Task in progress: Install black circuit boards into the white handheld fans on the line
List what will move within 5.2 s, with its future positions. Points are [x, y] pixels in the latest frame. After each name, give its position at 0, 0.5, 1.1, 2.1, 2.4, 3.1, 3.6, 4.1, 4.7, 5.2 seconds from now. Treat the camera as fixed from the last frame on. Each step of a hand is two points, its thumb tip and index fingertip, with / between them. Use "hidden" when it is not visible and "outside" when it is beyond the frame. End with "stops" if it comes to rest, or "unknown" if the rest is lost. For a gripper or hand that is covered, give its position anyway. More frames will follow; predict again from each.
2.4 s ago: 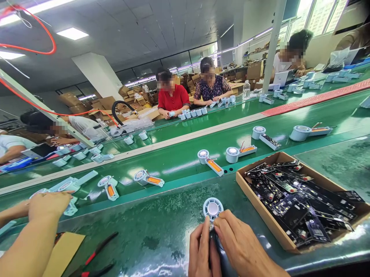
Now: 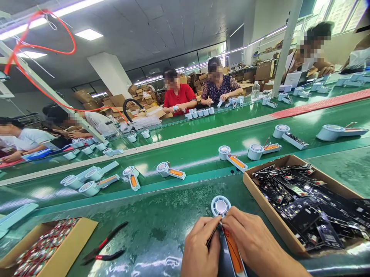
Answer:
black circuit board: [212, 235] [219, 221] [243, 201] [242, 230] [236, 229] [242, 231] [244, 232] [245, 234] [243, 234] [249, 231]
left hand: [216, 232]/[225, 218] [206, 241]/[218, 212] [239, 245]/[221, 199] [229, 225]/[220, 198] [228, 227]/[221, 199] [225, 227]/[223, 203] [226, 224]/[223, 202] [224, 225]/[220, 199] [225, 222]/[220, 200] [224, 220]/[220, 200]
right hand: [229, 226]/[223, 234] [231, 225]/[220, 225] [235, 201]/[235, 194] [240, 235]/[241, 244] [229, 226]/[239, 251] [241, 232]/[236, 230] [247, 229]/[240, 226] [241, 237]/[232, 224] [242, 239]/[234, 224] [244, 233]/[234, 225]

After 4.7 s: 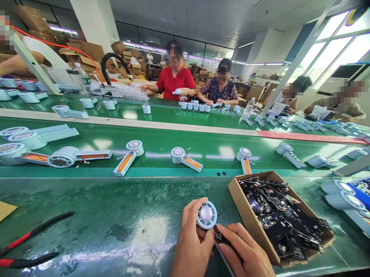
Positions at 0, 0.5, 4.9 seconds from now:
right hand: [222, 245]/[216, 228] [227, 239]/[216, 229] unknown

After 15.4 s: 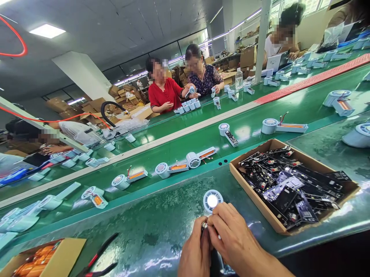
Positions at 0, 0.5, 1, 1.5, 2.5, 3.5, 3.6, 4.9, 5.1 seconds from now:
left hand: [208, 227]/[213, 224] [211, 225]/[212, 217] [204, 233]/[206, 223] [205, 228]/[208, 232] [205, 228]/[206, 217] [206, 228]/[207, 212] [207, 228]/[207, 213] [202, 226]/[206, 209] [203, 226]/[206, 210]
right hand: [213, 224]/[210, 232] [220, 226]/[211, 226] [218, 233]/[202, 213] [211, 228]/[209, 240] [214, 222]/[209, 226] [213, 223]/[213, 228] [213, 224]/[213, 228] [221, 242]/[207, 238] [219, 239]/[214, 245]

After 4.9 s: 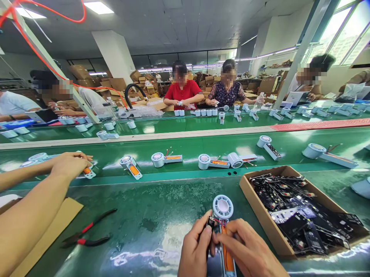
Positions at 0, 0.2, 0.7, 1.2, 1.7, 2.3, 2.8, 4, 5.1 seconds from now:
black circuit board: [209, 230] [208, 229] [210, 225] [210, 226] [213, 225] [219, 214] [225, 205] [242, 224] [244, 235]
left hand: [210, 225]/[211, 212] [210, 225]/[211, 212] [211, 230]/[212, 232] [212, 224]/[210, 222] [207, 231]/[213, 215] [207, 233]/[216, 216] [220, 227]/[211, 194] [224, 221]/[221, 197] [221, 221]/[218, 197]
right hand: [227, 245]/[214, 237] [225, 242]/[218, 247] [222, 227]/[218, 238] [222, 226]/[217, 231] [221, 218]/[218, 228] [222, 221]/[218, 229] [227, 209]/[213, 197] [247, 228]/[235, 217] [238, 236]/[233, 221]

